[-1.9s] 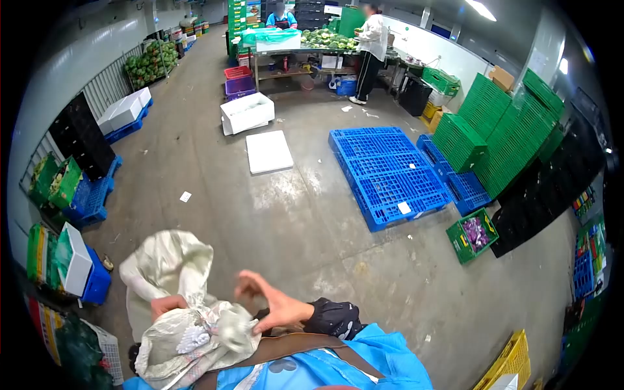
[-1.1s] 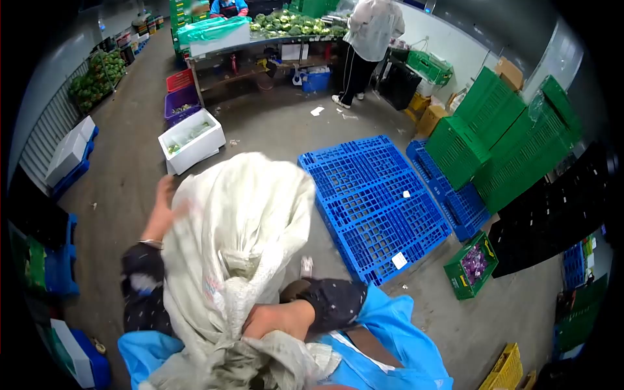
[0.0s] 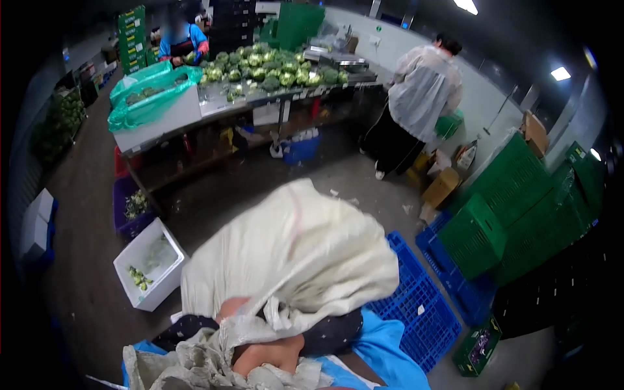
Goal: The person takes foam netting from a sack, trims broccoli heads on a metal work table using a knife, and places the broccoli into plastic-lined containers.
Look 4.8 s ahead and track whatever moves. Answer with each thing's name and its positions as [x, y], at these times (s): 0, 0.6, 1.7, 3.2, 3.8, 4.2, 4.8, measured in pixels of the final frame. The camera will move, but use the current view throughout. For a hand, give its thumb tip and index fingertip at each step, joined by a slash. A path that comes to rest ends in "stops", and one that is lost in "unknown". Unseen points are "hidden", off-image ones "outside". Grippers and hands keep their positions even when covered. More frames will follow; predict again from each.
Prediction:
white woven sack: [288, 273] [277, 106] [275, 96] [274, 98] [273, 100] [258, 110] [280, 106]
white foam netting bundle: hidden hidden [287, 168] [337, 96] [305, 65] stops
white foam net sleeve: hidden [239, 113] [255, 83] [257, 102] [257, 106] [254, 118] [252, 105]
left hand: [282, 304]/[290, 294] [280, 114]/[284, 119] [226, 84]/[227, 84] [230, 83]/[229, 83] [226, 92]/[229, 92] [259, 118]/[257, 112] [284, 114]/[282, 109]
right hand: outside/[251, 381] [285, 121]/[278, 115] [334, 115]/[327, 114] [335, 89]/[328, 89] [305, 112]/[302, 103] [291, 115]/[286, 117] [301, 108]/[293, 111]

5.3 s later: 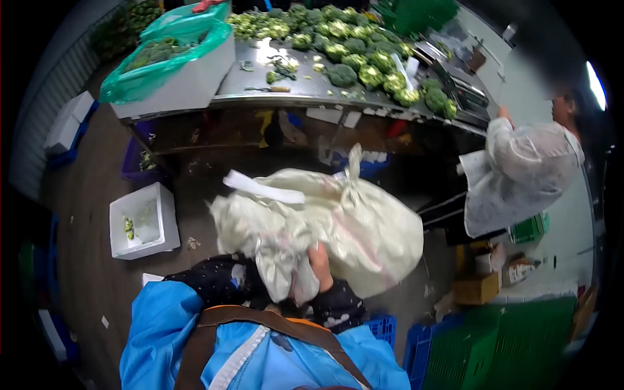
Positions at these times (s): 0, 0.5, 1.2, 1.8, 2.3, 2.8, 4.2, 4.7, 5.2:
white woven sack: [322, 229] [341, 182] [301, 164] [336, 142] [388, 154] [378, 111] [380, 83] stops
white foam net sleeve: [263, 188] [320, 124] hidden hidden hidden hidden hidden hidden hidden
wooden-handled knife: [269, 90] [269, 90] [269, 90] [269, 90] [269, 90] [269, 90] [265, 88] [276, 80] [288, 72]
leafy broccoli head: hidden hidden [183, 54] [183, 54] [183, 54] [183, 54] [190, 52] [202, 13] [257, 69]
left hand: [300, 234]/[304, 212] [352, 218]/[358, 202] [223, 157]/[226, 147] [255, 210]/[300, 202] [275, 130]/[281, 134] [249, 125]/[248, 126] [187, 56]/[188, 43] [193, 11]/[184, 15] [260, 65]/[241, 68]
right hand: [301, 249]/[293, 235] [370, 185]/[376, 160] [353, 164]/[356, 165] [494, 144]/[499, 147] [435, 124]/[437, 125] [396, 106]/[397, 105] [271, 84]/[275, 83] [273, 77]/[275, 76] [292, 71]/[293, 67]

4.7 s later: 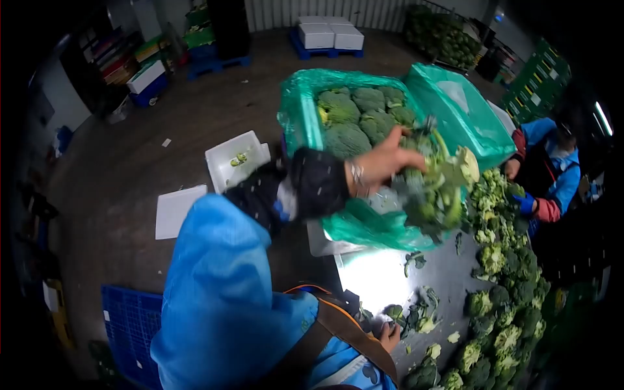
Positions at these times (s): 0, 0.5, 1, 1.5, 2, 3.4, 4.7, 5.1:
wooden-handled knife: [388, 323] [401, 337] [396, 332] [399, 330] [425, 336] [428, 379] [449, 371] [435, 345]
leafy broccoli head: [434, 185] [398, 294] [400, 308] [402, 308] [386, 298] [464, 362] hidden hidden
large broccoli head: [345, 141] [345, 141] [345, 141] [345, 141] [345, 141] [345, 141] [352, 146] [423, 169]
left hand: [422, 169]/[416, 143] [400, 302]/[394, 272] [397, 314]/[402, 283] [399, 315]/[407, 286] [378, 301]/[392, 277] [463, 357]/[479, 326] [349, 166]/[369, 135] [433, 206]/[442, 157]
right hand: [387, 322]/[392, 320] [396, 347]/[404, 345] [393, 343]/[400, 340] [399, 342]/[404, 339] [413, 344]/[422, 343] [466, 378]/[468, 363] [452, 366]/[450, 365] [419, 347]/[427, 344]

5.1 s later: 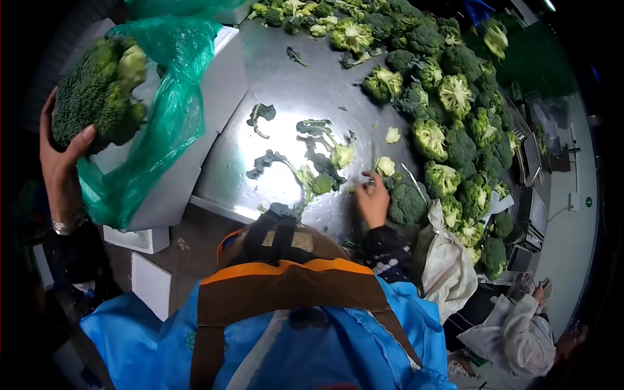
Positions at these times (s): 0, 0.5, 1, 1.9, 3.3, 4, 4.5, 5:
wooden-handled knife: [373, 166] [367, 172] [412, 175] [399, 192] [334, 209] [348, 211] [362, 192] [339, 212]
large broccoli head: [97, 96] [292, 152] [358, 202] [356, 209] [319, 183] [321, 198] [313, 197] [315, 183]
small broccoli floret: [321, 183] [281, 175] [243, 168] [283, 84] stops
left hand: [93, 126]/[70, 87] [293, 181]/[271, 125] [233, 183]/[228, 151] [350, 206]/[338, 182] [316, 207]/[303, 157] [322, 219]/[307, 167] [309, 223]/[300, 172] [307, 193]/[318, 162]
right hand: [356, 185]/[362, 174] [360, 176]/[353, 166] [379, 197]/[392, 186] [381, 205]/[386, 198] [340, 220]/[343, 214] [350, 227]/[357, 219] [357, 188]/[360, 184] [351, 232]/[353, 224]

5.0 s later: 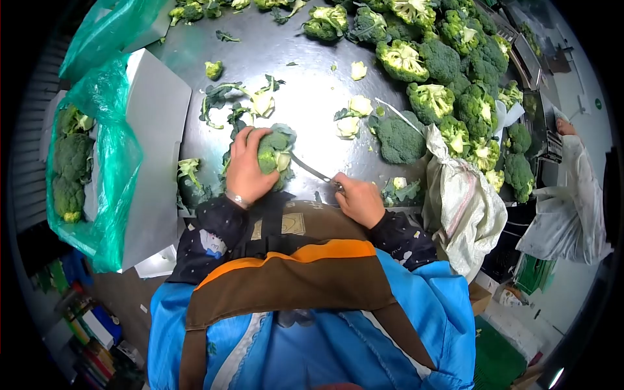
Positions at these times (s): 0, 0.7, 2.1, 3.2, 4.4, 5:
wooden-handled knife: [318, 174] [335, 163] [333, 160] [317, 164] [299, 158] [328, 146]
large broccoli head: [272, 154] [257, 161] [261, 145] [284, 137] [281, 147] [290, 165]
left hand: [272, 167]/[267, 131] [250, 167]/[239, 133] [264, 156]/[239, 128] [287, 156]/[274, 119] [282, 157]/[261, 133] [279, 182]/[263, 133]
right hand: [339, 192]/[338, 182] [326, 182]/[328, 169] [328, 175]/[330, 167] [336, 182]/[339, 176] [301, 160]/[310, 149] [312, 170]/[311, 151]

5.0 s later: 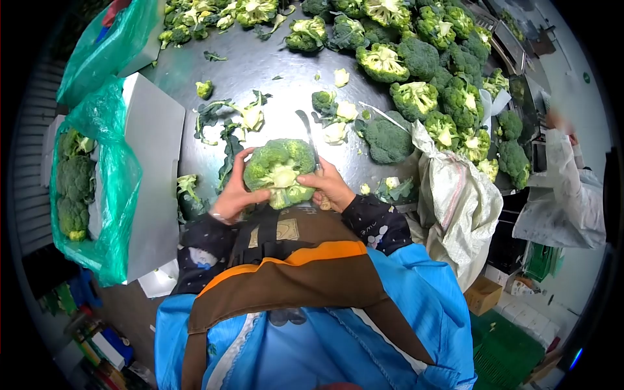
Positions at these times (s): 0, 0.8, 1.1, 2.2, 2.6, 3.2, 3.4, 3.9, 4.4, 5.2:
wooden-handled knife: [314, 151] [313, 140] [363, 130] [350, 65] [299, 135] [290, 151] [291, 152] [311, 180] [310, 179] [331, 181]
large broccoli head: [280, 173] [291, 175] [324, 152] hidden hidden hidden hidden hidden hidden hidden
leafy broccoli head: [76, 177] [76, 177] [76, 177] [76, 177] [77, 178] [75, 174] [152, 165] [271, 165] [277, 166] [261, 181]
left hand: [269, 189]/[252, 145] [269, 184]/[269, 151] [211, 163]/[200, 133] [159, 259]/[156, 208] [73, 195]/[66, 167] [67, 195]/[48, 182] [120, 202]/[111, 172] [278, 184]/[240, 152] [279, 182]/[251, 147] [259, 201]/[229, 154]
right hand: [301, 175]/[300, 158] [300, 179]/[302, 154] [350, 153]/[346, 154] [342, 94]/[339, 87] [296, 169]/[294, 160] [287, 179]/[286, 171] [292, 175]/[291, 162] [320, 197]/[318, 184] [314, 192]/[316, 184] [331, 189]/[330, 181]

